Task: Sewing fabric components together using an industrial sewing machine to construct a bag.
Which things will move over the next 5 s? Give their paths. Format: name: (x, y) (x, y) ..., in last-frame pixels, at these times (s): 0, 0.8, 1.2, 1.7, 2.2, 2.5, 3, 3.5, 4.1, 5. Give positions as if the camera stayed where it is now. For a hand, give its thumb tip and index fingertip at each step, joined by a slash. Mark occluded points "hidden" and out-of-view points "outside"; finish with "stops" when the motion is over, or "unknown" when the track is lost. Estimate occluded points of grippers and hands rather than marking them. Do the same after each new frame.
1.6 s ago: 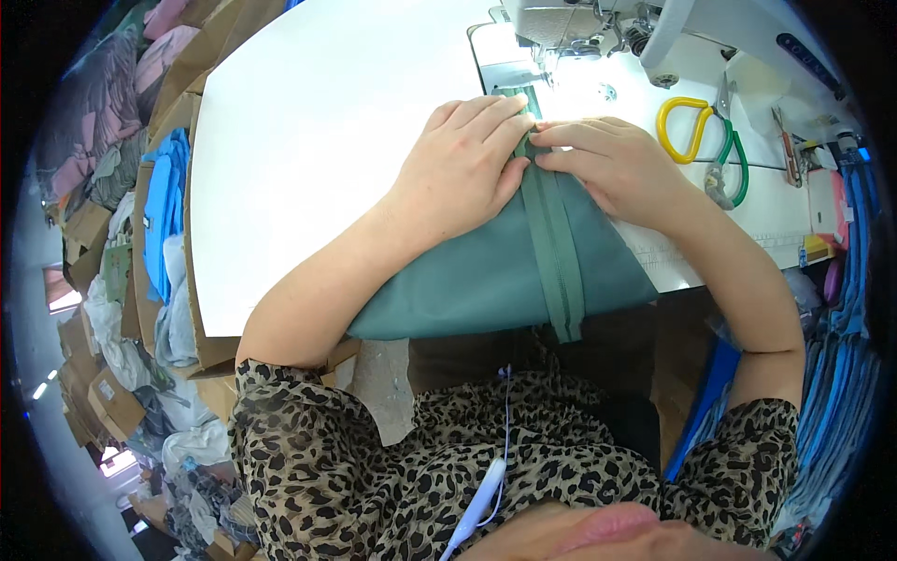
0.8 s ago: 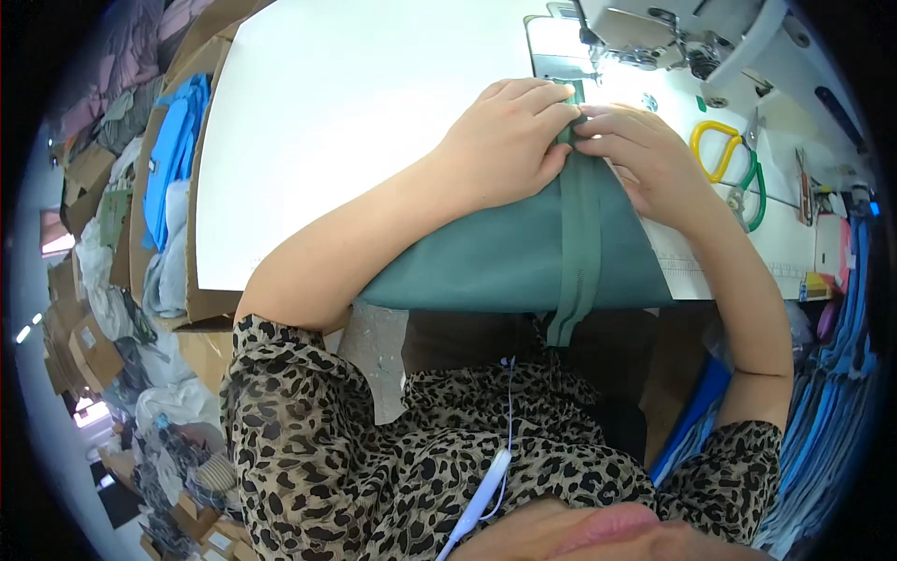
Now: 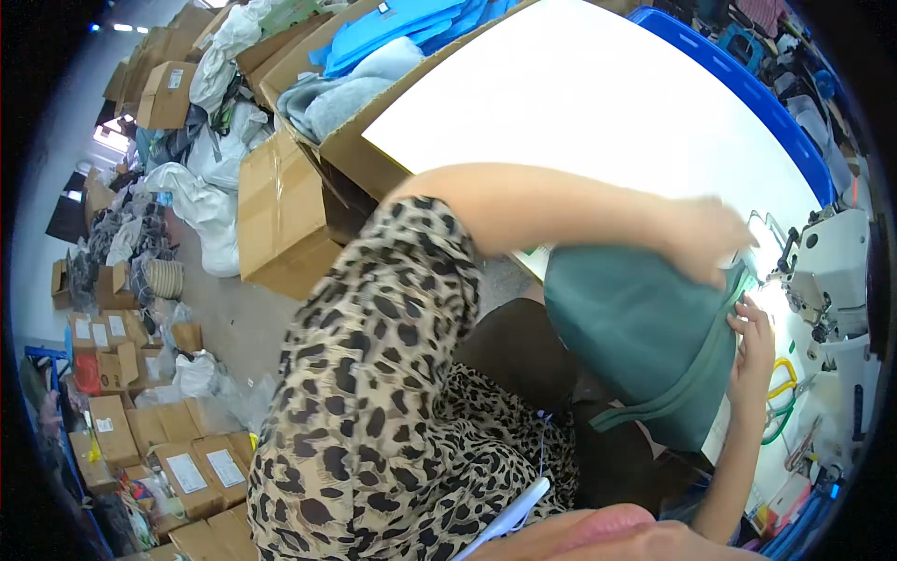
dark green fabric panel with zipper tape: (645, 341) (642, 356) (641, 339) (652, 323) (714, 276) (712, 276) (717, 308) hidden hidden hidden
bright blue lining panel: (385, 28) (385, 24) outside (549, 92) (623, 316) (604, 302) (624, 321) (630, 353) (634, 362) (635, 366)
left hand: (717, 271)/(745, 239) (397, 43)/(377, 42) outside (423, 26)/(431, 8) (498, 352)/(531, 345) (652, 175)/(632, 148) (718, 198)/(706, 188) (713, 267)/(726, 267) (704, 283)/(735, 271) (702, 291)/(731, 272)
right hand: (737, 342)/(733, 323) (731, 357)/(737, 347) (731, 349)/(738, 337) (722, 327)/(727, 312) (719, 312)/(725, 299) (719, 312)/(723, 300) (718, 312)/(726, 303) (719, 314)/(725, 301) (725, 323)/(724, 305) (720, 321)/(721, 308)

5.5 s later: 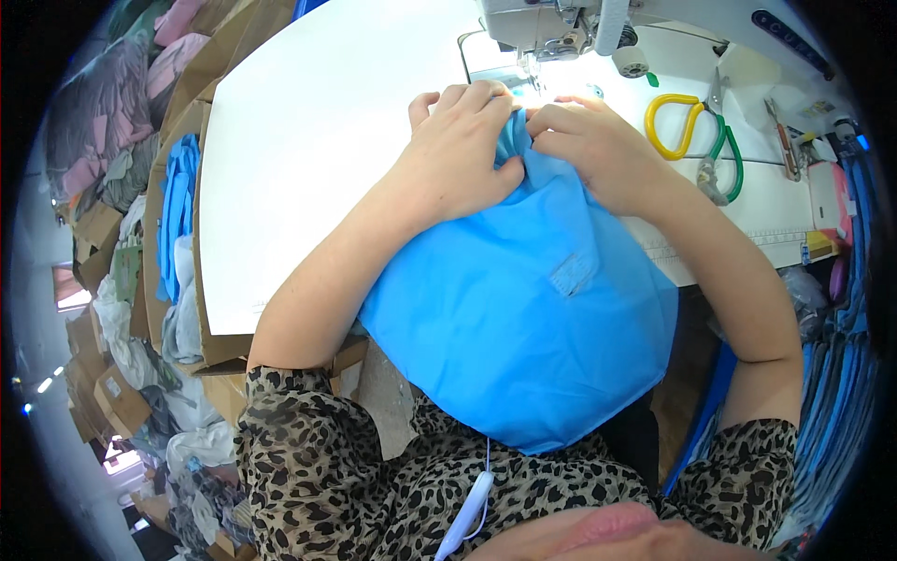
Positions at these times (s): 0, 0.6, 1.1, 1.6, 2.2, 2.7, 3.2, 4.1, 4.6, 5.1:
bright blue lining panel: (526, 292) (526, 293) (525, 292) (535, 296) (541, 294) (543, 289) (542, 285) (541, 272) stops
left hand: (507, 160)/(510, 105) (511, 161)/(511, 110) (513, 161)/(514, 111) (540, 160)/(534, 113) (544, 156)/(537, 107) (536, 146)/(534, 107) (538, 143)/(535, 104) (529, 138)/(529, 98) (523, 162)/(541, 130) (520, 159)/(539, 126)
right hand: (558, 154)/(539, 150) (560, 157)/(539, 151) (560, 157)/(542, 153) (586, 156)/(571, 150) (588, 160)/(577, 149) (587, 146)/(572, 142) (588, 140)/(570, 137) (581, 135)/(567, 131) (588, 170)/(574, 162) (579, 171)/(564, 163)

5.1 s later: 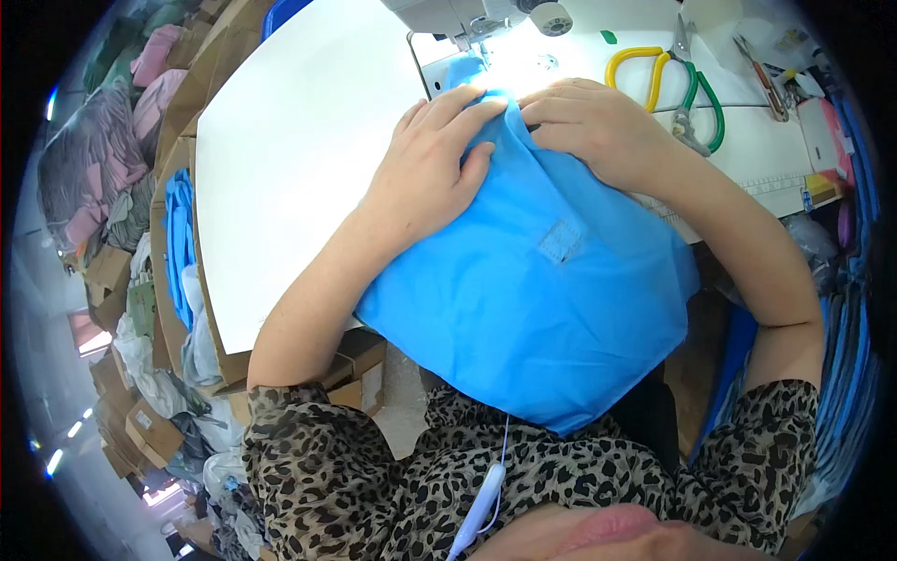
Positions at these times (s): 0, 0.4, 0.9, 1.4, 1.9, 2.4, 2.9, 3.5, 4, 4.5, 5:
bright blue lining panel: (521, 255) (526, 259) (521, 246) (511, 241) (511, 243) (507, 238) (503, 236) (502, 235) (502, 233) (476, 227) (470, 237)
left hand: (484, 144)/(498, 107) (491, 141)/(506, 103) (484, 119)/(492, 83) (486, 146)/(489, 106) (497, 135)/(504, 97) (488, 121)/(498, 86) (492, 157)/(492, 104) (488, 153)/(487, 98) (500, 122)/(511, 92) (474, 107)/(491, 78) (480, 142)/(471, 94)
right hand: (547, 145)/(531, 140) (554, 139)/(540, 138) (544, 119)/(529, 114) (550, 142)/(541, 136) (557, 135)/(543, 131) (552, 126)/(538, 121) (555, 134)/(544, 126) (558, 126)/(545, 118) (562, 122)/(548, 118) (541, 112)/(526, 107) (555, 143)/(540, 134)

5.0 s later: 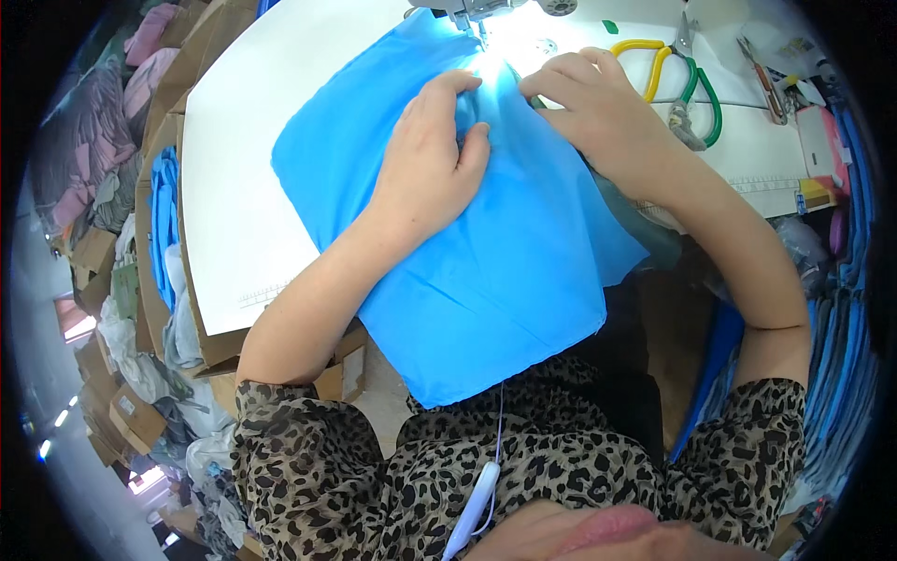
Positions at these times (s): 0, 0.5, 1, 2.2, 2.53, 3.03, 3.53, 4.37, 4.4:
dark green fabric panel with zipper tape: (638, 224) (614, 212) (616, 211) (644, 232) (614, 212) (590, 195) (586, 194) (575, 293) (575, 294)
bright blue lining panel: (462, 222) (463, 222) (468, 222) (459, 222) (444, 197) (455, 193) (454, 192) (445, 187) (444, 188)
left hand: (477, 126)/(471, 77) (474, 134)/(470, 91) (467, 130)/(471, 87) (492, 124)/(507, 93) (463, 96)/(485, 69) (477, 146)/(484, 101) (476, 139)/(482, 95) (511, 148)/(521, 106) (514, 148)/(524, 107)
right hand: (554, 131)/(539, 122) (571, 122)/(547, 118) (571, 131)/(538, 121) (567, 132)/(549, 123) (542, 105)/(523, 93) (568, 159)/(545, 152) (570, 153)/(548, 138) (563, 150)/(548, 138) (563, 151)/(548, 138)

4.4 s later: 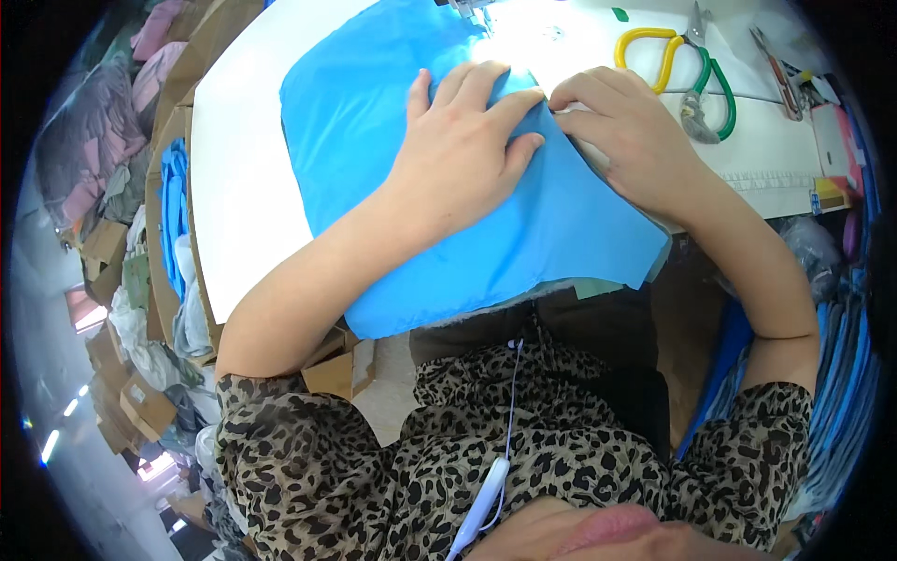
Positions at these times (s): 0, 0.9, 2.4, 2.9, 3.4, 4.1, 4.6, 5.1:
dark green fabric panel with zipper tape: (589, 288) (595, 286) (583, 170) (574, 175) (572, 166) (577, 161) (581, 155) (541, 98)
bright blue lining panel: (455, 175) (452, 175) (384, 122) (382, 114) (375, 117) (380, 113) (380, 113) (364, 92)
left hand: (527, 136)/(538, 93) (528, 142)/(531, 90) (491, 109)/(509, 61) (476, 135)/(499, 91) (480, 134)/(502, 88) (504, 133)/(534, 95) (510, 136)/(541, 100) (474, 97)/(495, 67)
right hand: (579, 139)/(563, 125) (573, 143)/(559, 126) (556, 86)/(535, 74) (593, 150)/(555, 129) (592, 147)/(561, 125) (588, 150)/(562, 124) (593, 145)/(564, 125) (563, 111)/(530, 78)

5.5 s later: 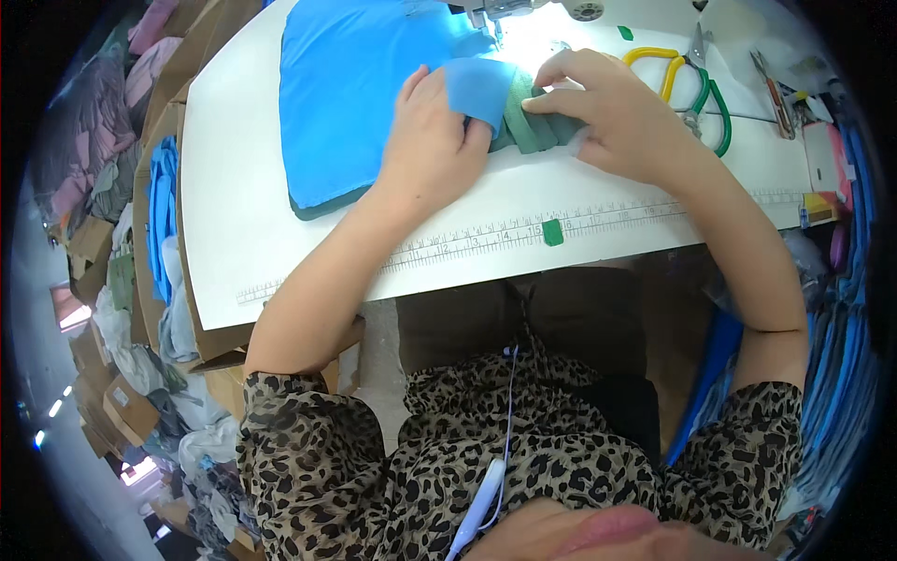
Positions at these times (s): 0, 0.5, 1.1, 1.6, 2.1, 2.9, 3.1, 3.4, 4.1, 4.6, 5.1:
dark green fabric panel with zipper tape: (535, 126) (542, 119) (543, 125) (553, 129) (541, 121) (328, 144) (327, 146) (326, 144) (323, 144) (523, 96) (510, 94)
bright blue lining panel: (371, 87) (365, 88) (373, 92) (372, 91) (359, 85) (367, 68) (367, 69) (367, 64) (362, 64) (351, 65) (354, 62)
left hand: (478, 116)/(487, 86) (504, 124)/(486, 78) (494, 124)/(505, 100) (496, 122)/(528, 91) (474, 106)/(513, 81) (473, 109)/(516, 92) (472, 108)/(514, 93) (481, 114)/(525, 102) (509, 110)/(525, 89) (492, 92)/(482, 87) (482, 79)/(458, 75)
right hand: (571, 127)/(537, 104) (567, 126)/(548, 101) (570, 127)/(551, 105) (574, 129)/(561, 107) (555, 129)/(545, 103) (569, 121)/(553, 95) (573, 118)/(553, 98) (590, 94)/(564, 91) (595, 85)/(554, 81) (588, 84)/(549, 69) (583, 92)/(539, 88)

